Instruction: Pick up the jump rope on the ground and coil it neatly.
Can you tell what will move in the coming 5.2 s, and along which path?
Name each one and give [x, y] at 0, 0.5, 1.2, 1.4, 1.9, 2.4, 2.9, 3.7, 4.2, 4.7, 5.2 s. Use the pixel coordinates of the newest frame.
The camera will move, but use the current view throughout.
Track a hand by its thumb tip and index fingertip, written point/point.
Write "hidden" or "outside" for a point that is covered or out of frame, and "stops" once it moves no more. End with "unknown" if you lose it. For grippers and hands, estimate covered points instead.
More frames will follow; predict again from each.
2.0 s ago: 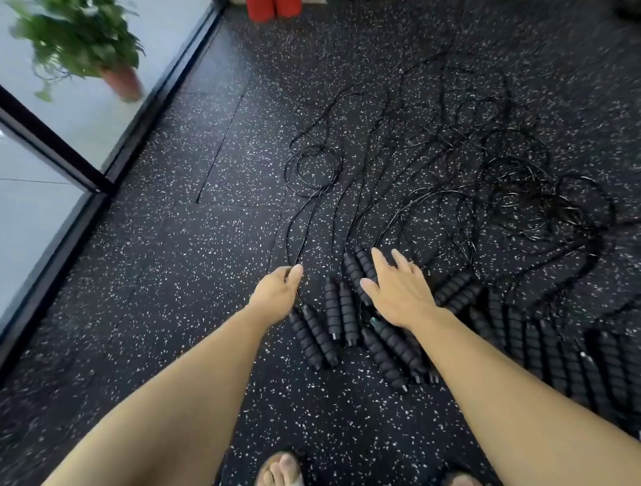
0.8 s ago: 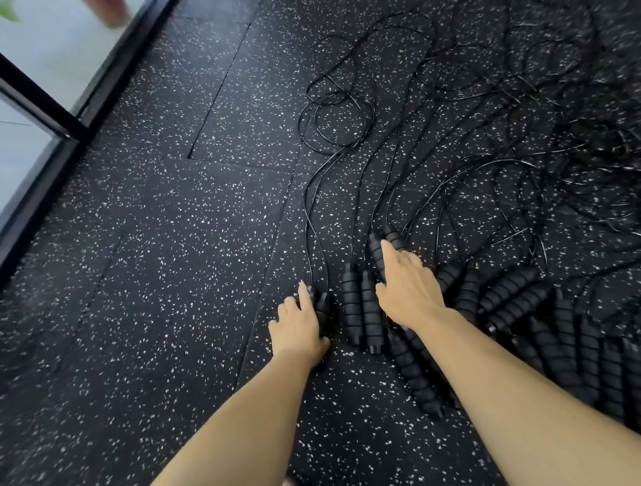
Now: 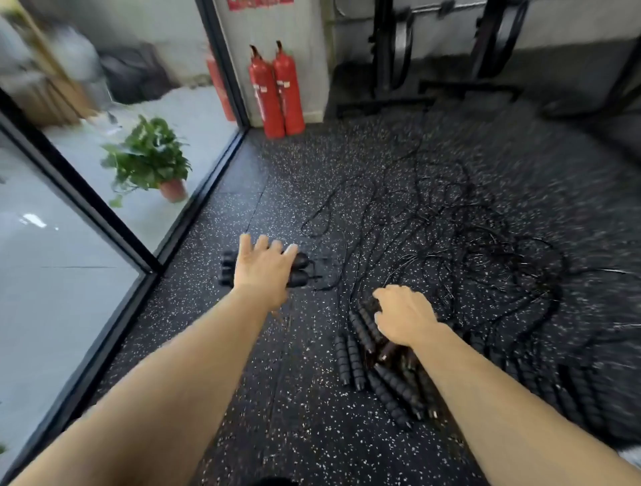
black jump rope with foam handles: [266, 270] [279, 204] [254, 109] [319, 168] [234, 133] [215, 161] [260, 70] [131, 119] [335, 144] [259, 156] [123, 146]
left hand: [281, 286]/[293, 245] [289, 224]/[317, 190] [279, 133]/[280, 116] [337, 208]/[339, 182] [281, 163]/[267, 143] [262, 190]/[247, 174] [314, 98]/[300, 81] [202, 137]/[188, 125] [371, 161]/[356, 159] [300, 187]/[295, 166] [243, 190]/[244, 161]
right hand: [379, 307]/[377, 296] [347, 270]/[362, 215] [394, 256]/[386, 266] [369, 213]/[361, 240] [388, 222]/[379, 240] [370, 195]/[367, 215] [385, 217]/[380, 225] [403, 214]/[397, 222] [303, 174]/[302, 146] [336, 175]/[338, 197] [434, 108]/[394, 113]

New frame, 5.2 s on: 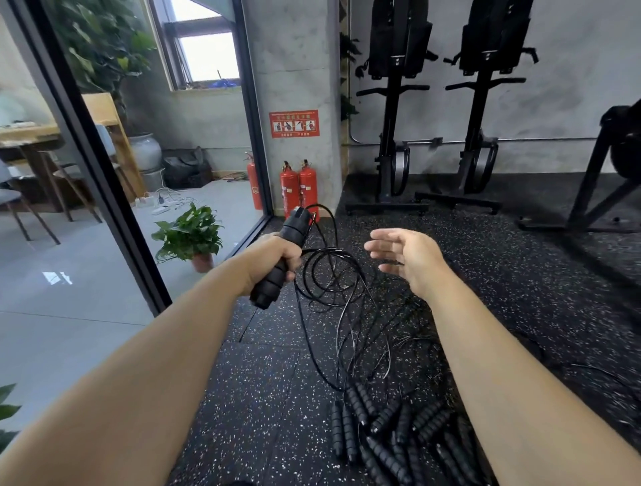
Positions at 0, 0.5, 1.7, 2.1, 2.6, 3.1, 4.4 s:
black jump rope with foam handles: [282, 257] [298, 268] [329, 308] [312, 305] [300, 301] [271, 282] [293, 266]
left hand: [295, 269]/[295, 256] [315, 275]/[312, 268] [344, 301]/[348, 301] [327, 306]/[331, 299] [314, 309]/[322, 305] [284, 293]/[283, 279] [308, 276]/[295, 252]
right hand: [390, 237]/[370, 237] [377, 263]/[352, 275] [364, 282]/[354, 272] [384, 292]/[378, 293] [403, 287]/[401, 283] [384, 279]/[393, 289] [347, 268]/[333, 271]

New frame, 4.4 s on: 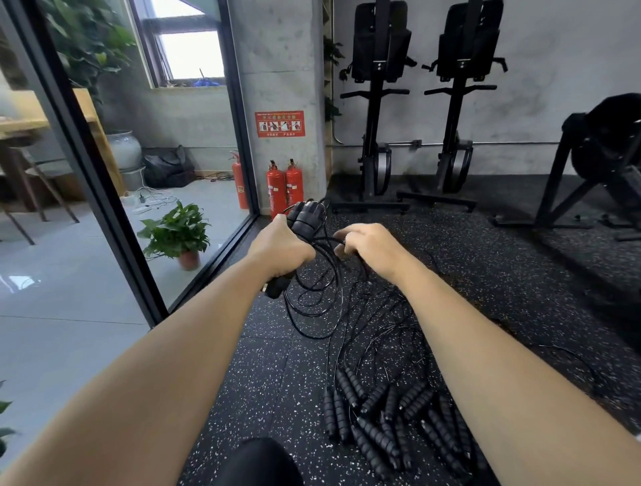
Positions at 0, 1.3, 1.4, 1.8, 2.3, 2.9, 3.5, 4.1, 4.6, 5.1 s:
black jump rope with foam handles: [295, 248] [301, 223] [307, 223] [311, 222] [310, 207] [288, 212] [254, 185] [270, 200] [278, 234] [325, 251]
left hand: [310, 255]/[296, 236] [317, 238]/[312, 227] [322, 235]/[318, 227] [325, 235]/[320, 228] [329, 210]/[325, 200] [305, 209]/[303, 201] [275, 184]/[261, 176] [291, 205]/[283, 197] [295, 234]/[297, 227] [340, 254]/[343, 250]
right hand: [344, 248]/[332, 251] [392, 219]/[380, 231] [384, 214]/[373, 226] [387, 215]/[388, 231] [361, 229]/[351, 243] [359, 251]/[347, 263] [371, 294]/[385, 295] [334, 234]/[346, 263] [391, 234]/[394, 262] [343, 226]/[358, 258]

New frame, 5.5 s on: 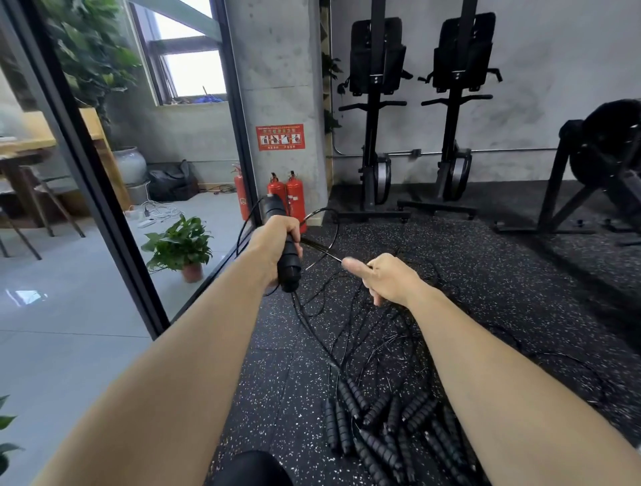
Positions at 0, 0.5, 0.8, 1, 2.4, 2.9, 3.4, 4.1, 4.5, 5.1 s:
black jump rope with foam handles: [282, 243] [251, 245] [242, 239] [241, 230] [290, 231] [267, 222] [296, 227] [310, 305] [303, 304] [311, 298]
left hand: [299, 243]/[298, 237] [265, 241]/[264, 221] [258, 235]/[252, 230] [258, 226]/[251, 222] [306, 232]/[305, 230] [280, 236]/[277, 231] [292, 233]/[301, 211] [334, 315]/[314, 280] [333, 295]/[310, 294] [341, 297]/[331, 283]
right hand: [343, 256]/[368, 290] [342, 267]/[347, 287] [355, 265]/[349, 279] [354, 258]/[370, 285] [317, 241]/[314, 231] [358, 242]/[346, 221] [339, 214]/[333, 224] [332, 237]/[364, 266] [336, 221]/[354, 261] [326, 279]/[329, 287]

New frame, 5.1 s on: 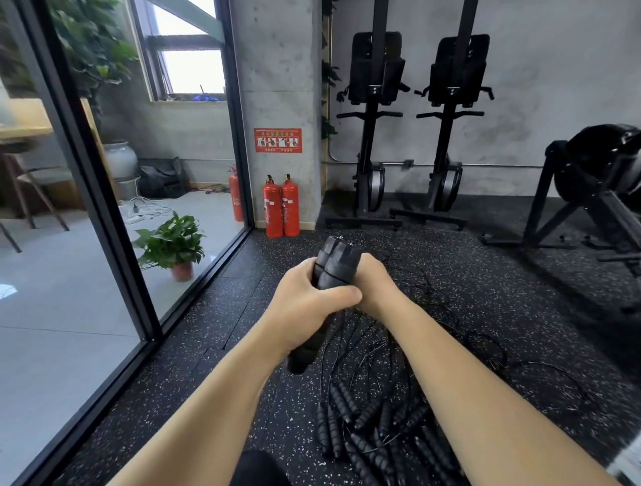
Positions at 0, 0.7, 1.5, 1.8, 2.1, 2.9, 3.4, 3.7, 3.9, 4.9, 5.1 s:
black jump rope with foam handles: [324, 299] [266, 256] [331, 268] [344, 253] [326, 244] [336, 256] [304, 241] [334, 251] [346, 261] [314, 238] [309, 239]
left hand: [357, 297]/[345, 284] [288, 268]/[272, 249] [339, 273]/[335, 251] [362, 282]/[355, 251] [355, 261]/[333, 242] [369, 267]/[342, 253] [317, 249]/[298, 231] [335, 257]/[326, 235] [354, 269]/[340, 243] [351, 242]/[333, 245] [330, 258]/[322, 249]
right hand: [336, 281]/[339, 289] [345, 241]/[365, 271] [312, 199]/[356, 219] [335, 201]/[352, 233] [349, 232]/[341, 243] [356, 240]/[352, 258] [362, 242]/[387, 276] [336, 188]/[378, 205] [341, 193]/[381, 212] [361, 235]/[363, 268] [360, 242]/[363, 275]

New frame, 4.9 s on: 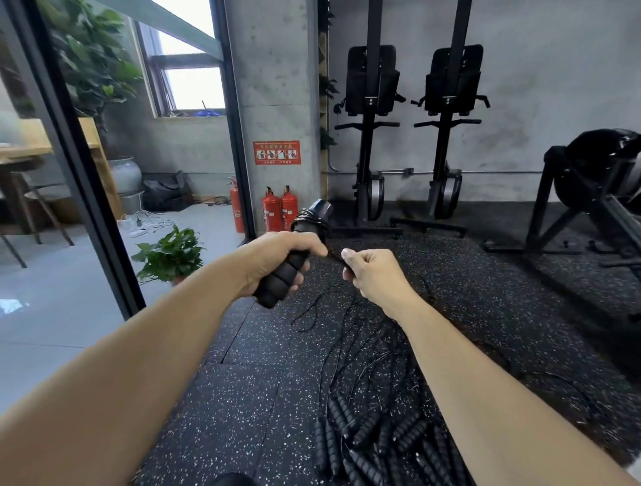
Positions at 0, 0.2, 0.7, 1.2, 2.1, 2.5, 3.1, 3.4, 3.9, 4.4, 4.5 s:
black jump rope with foam handles: [294, 253] [291, 253] [281, 250] [317, 277] [335, 245] [284, 225] [298, 255] [340, 285] [362, 291] [362, 284] [349, 275]
left hand: [329, 257]/[312, 260] [310, 272]/[304, 264] [299, 262]/[277, 247] [315, 286]/[321, 255] [337, 273]/[325, 243] [301, 247]/[288, 247] [305, 262]/[287, 253] [351, 294]/[335, 271] [362, 318]/[371, 253] [368, 308]/[368, 259] [362, 299]/[350, 256]
right hand: [344, 248]/[345, 282] [343, 255]/[345, 289] [334, 246]/[345, 274] [319, 215]/[347, 237] [359, 251]/[358, 264] [350, 254]/[351, 288] [321, 229]/[342, 261] [321, 214]/[365, 241] [352, 246]/[365, 284] [371, 280]/[373, 293] [367, 288]/[367, 305]

